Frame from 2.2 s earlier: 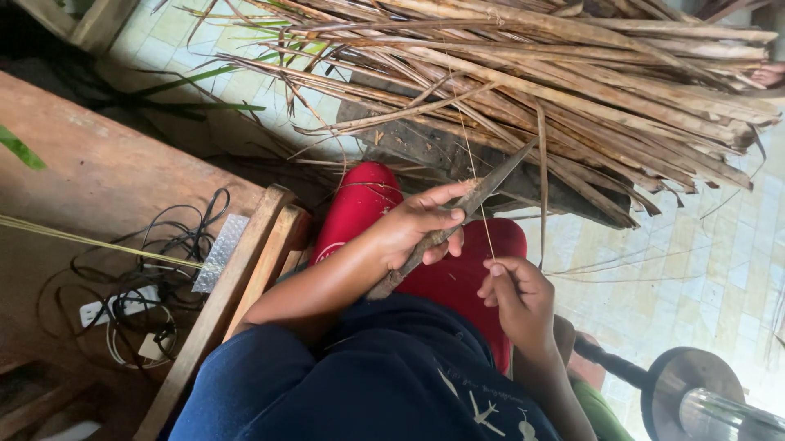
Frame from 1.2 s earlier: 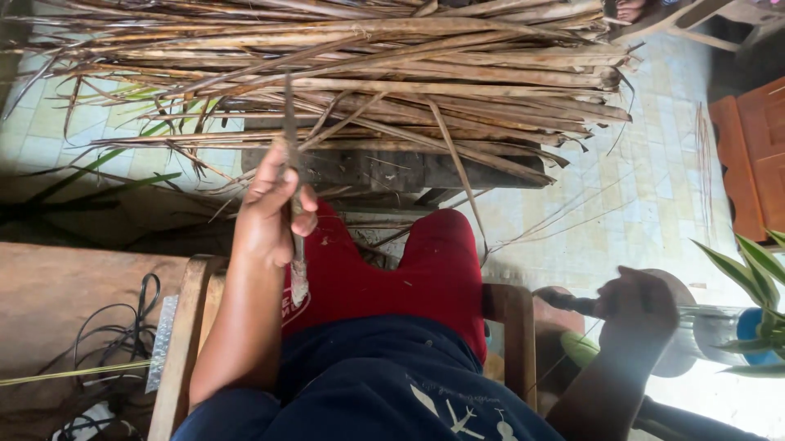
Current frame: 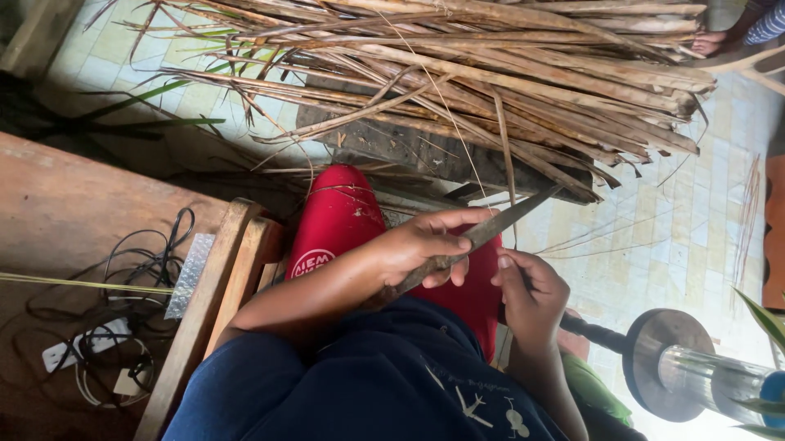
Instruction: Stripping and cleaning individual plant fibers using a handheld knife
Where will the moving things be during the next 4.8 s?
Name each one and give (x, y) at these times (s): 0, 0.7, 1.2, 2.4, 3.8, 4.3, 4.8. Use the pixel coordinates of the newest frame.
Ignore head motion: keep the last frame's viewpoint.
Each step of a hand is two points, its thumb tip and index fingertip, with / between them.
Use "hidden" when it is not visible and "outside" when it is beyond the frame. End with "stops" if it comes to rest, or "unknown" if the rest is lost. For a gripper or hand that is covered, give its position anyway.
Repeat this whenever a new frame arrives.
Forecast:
long knife: (472, 239) (421, 192) (356, 153) (466, 248) (370, 170) (356, 159) (454, 245)
thin plant fiber: (464, 141) (456, 184) (477, 182) (461, 151) (466, 190) (471, 164) (476, 134)
left hand: (465, 243)/(492, 209) (419, 200)/(441, 163) (357, 161)/(368, 109) (462, 255)/(487, 221) (368, 180)/(376, 135) (360, 171)/(364, 120) (454, 250)/(481, 211)
right hand: (505, 258)/(501, 250) (536, 286)/(530, 281) (595, 283)/(587, 278) (495, 230)/(496, 242) (563, 263)/(560, 260) (634, 269)/(631, 260) (486, 245)/(487, 237)

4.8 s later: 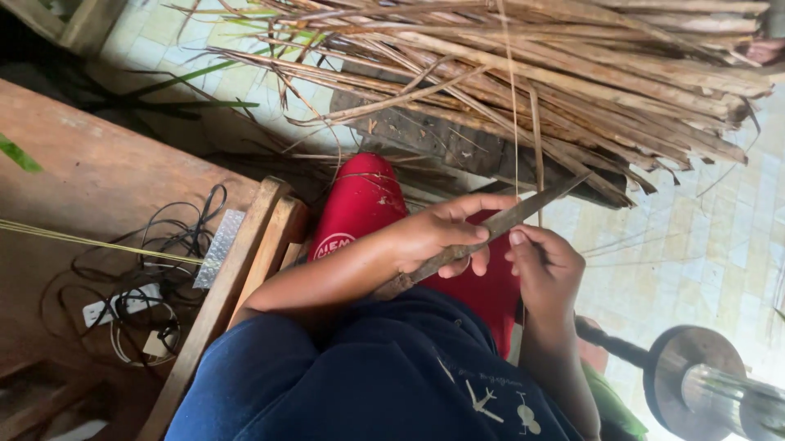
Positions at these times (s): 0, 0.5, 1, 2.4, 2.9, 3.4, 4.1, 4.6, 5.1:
long knife: (483, 233) (453, 199) (384, 130) (455, 190) (417, 166) (434, 196) (467, 218) (423, 160) (345, 115)
thin plant fiber: (514, 123) (469, 119) (448, 145) (462, 137) (459, 165) (495, 207) (488, 171) (472, 163) (478, 154)
left hand: (483, 237)/(513, 201) (456, 193)/(479, 154) (386, 129)/(397, 91) (454, 192)/(476, 161) (419, 165)/(438, 137) (445, 186)/(459, 157) (474, 215)/(499, 188) (426, 161)/(448, 124) (345, 103)/(350, 58)
right hand: (515, 235)/(517, 228) (506, 244)/(504, 238) (539, 275)/(534, 269) (495, 228)/(490, 224) (544, 290)/(538, 293) (565, 302)/(563, 286) (502, 226)/(493, 226) (557, 292)/(547, 289) (600, 367)/(597, 359)

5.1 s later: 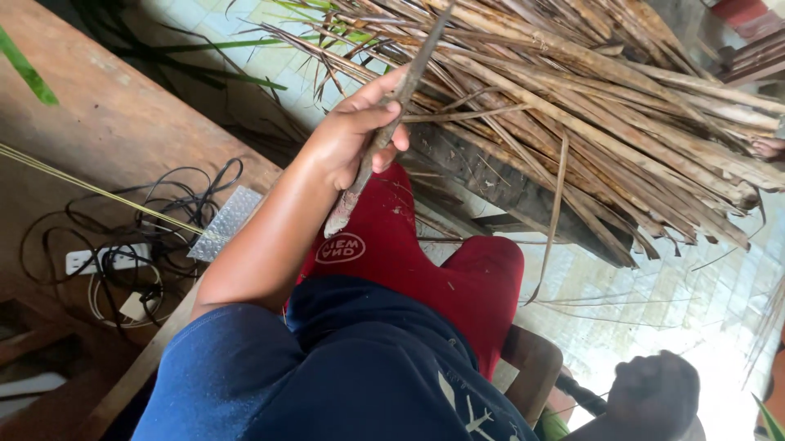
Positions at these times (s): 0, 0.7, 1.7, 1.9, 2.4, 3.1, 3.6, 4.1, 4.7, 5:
long knife: (390, 120) (478, 263) (366, 152) (396, 167) (535, 296) (516, 247) (454, 148) (530, 274) (498, 218) (457, 156)
thin plant fiber: (504, 185) (515, 175) hidden hidden (583, 182) (541, 204) (554, 188) (570, 168) (528, 171) (541, 178)
left hand: (394, 109)/(407, 66) (482, 264)/(508, 236) (388, 125)/(384, 82) (408, 148)/(420, 111) (526, 298)/(559, 275) (536, 243)/(561, 218) (471, 148)/(484, 104) (535, 275)/(566, 251) (513, 215)/(535, 192) (465, 146)/(483, 110)
right hand: (580, 417)/(578, 408) (500, 259)/(505, 249) (626, 345)/(623, 350) (648, 337)/(654, 337) (560, 284)/(562, 290) (585, 370)/(588, 367) (647, 392)/(648, 386) (561, 275)/(568, 277) (581, 297)/(581, 297) unknown

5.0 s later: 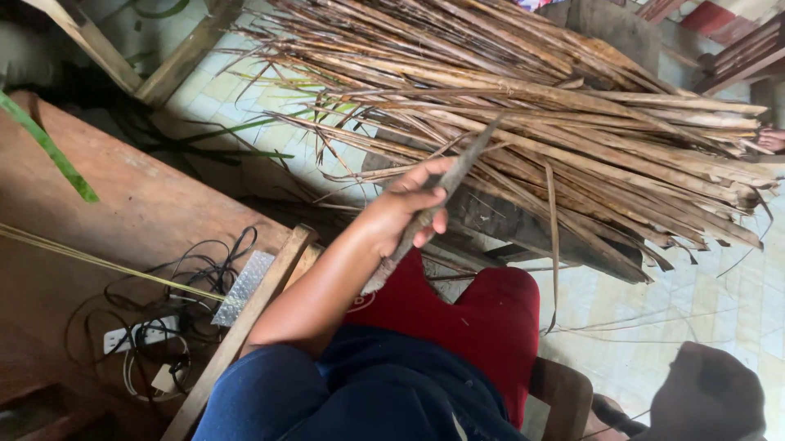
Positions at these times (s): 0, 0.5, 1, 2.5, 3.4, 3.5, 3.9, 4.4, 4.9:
long knife: (434, 201) (441, 223) (528, 320) (535, 323) (533, 291) (530, 286) (497, 224) (506, 285) (518, 296)
thin plant fiber: (515, 210) (535, 216) (554, 222) hidden (552, 207) (549, 217) (537, 253) stops
left hand: (439, 191)/(450, 159) (445, 215)/(460, 178) (526, 320)/(557, 299) (531, 324)/(559, 297) (536, 288)/(569, 262) (536, 281)/(566, 255) (501, 225)/(524, 192) (526, 280)/(548, 253) (524, 295)/(549, 271)

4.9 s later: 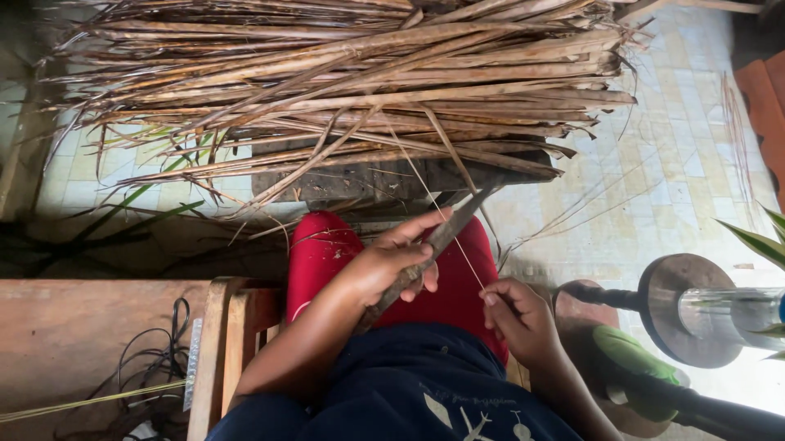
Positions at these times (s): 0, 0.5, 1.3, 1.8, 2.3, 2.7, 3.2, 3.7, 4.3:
long knife: (428, 251) (369, 221) (282, 224) (385, 239) (394, 254) (416, 274) (408, 268) stops
thin plant fiber: (429, 196) (438, 221) (409, 181) (389, 154) (412, 195) (425, 204) (415, 197) (421, 201) (423, 203)
left hand: (431, 249)/(448, 214) (372, 216)/(381, 175) (285, 205)/(278, 156) (386, 238)/(406, 195) (396, 253)/(418, 211) (418, 274)/(439, 230) (410, 274)/(434, 228) stops
right hand: (489, 297)/(480, 303) (536, 314)/(531, 320) (547, 277)/(539, 276) (473, 283)/(468, 282) (472, 266)/(454, 264) (439, 243)/(439, 253) (450, 249)/(446, 247) stops

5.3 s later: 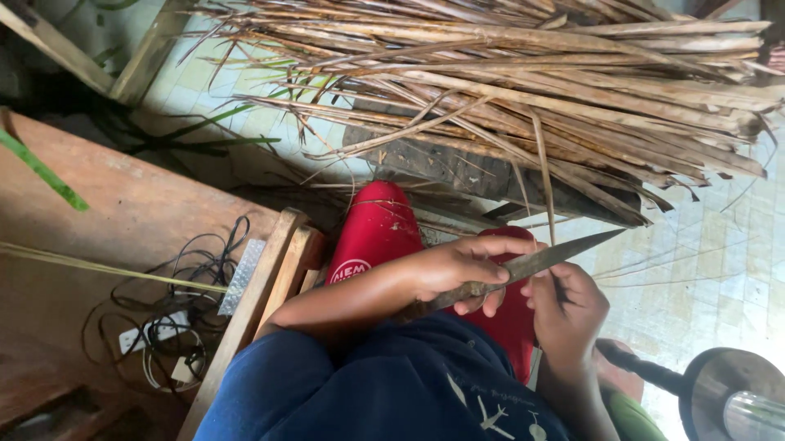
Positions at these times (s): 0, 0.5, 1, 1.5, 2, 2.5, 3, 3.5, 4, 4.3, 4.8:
long knife: (505, 273) (487, 246) (443, 184) (508, 269) (523, 285) (519, 284) (527, 297) (530, 280) (430, 190) (515, 271) (501, 262)
thin plant fiber: (525, 202) (494, 204) (580, 274) (592, 203) (535, 208) (533, 201) (541, 215) (547, 230) (584, 278) (529, 198) (509, 196)
left hand: (505, 278)/(539, 249) (481, 249)/(514, 216) (443, 182)/(451, 132) (508, 272)/(542, 229) (516, 289)/(554, 256) (515, 288)/(550, 261) (524, 300)/(562, 273) (529, 285)/(568, 253) (434, 185)/(438, 138) (513, 275)/(541, 234) (502, 265)/(531, 230)
right hand: (539, 268)/(535, 263) (539, 273)/(532, 271) (599, 276)/(588, 267) (573, 257)/(577, 259) (545, 271)/(547, 281) (541, 276)/(548, 283) (565, 286)/(556, 289) (571, 297)/(566, 294) (610, 292)/(608, 284) (541, 245)/(548, 246) (542, 249)/(544, 253)

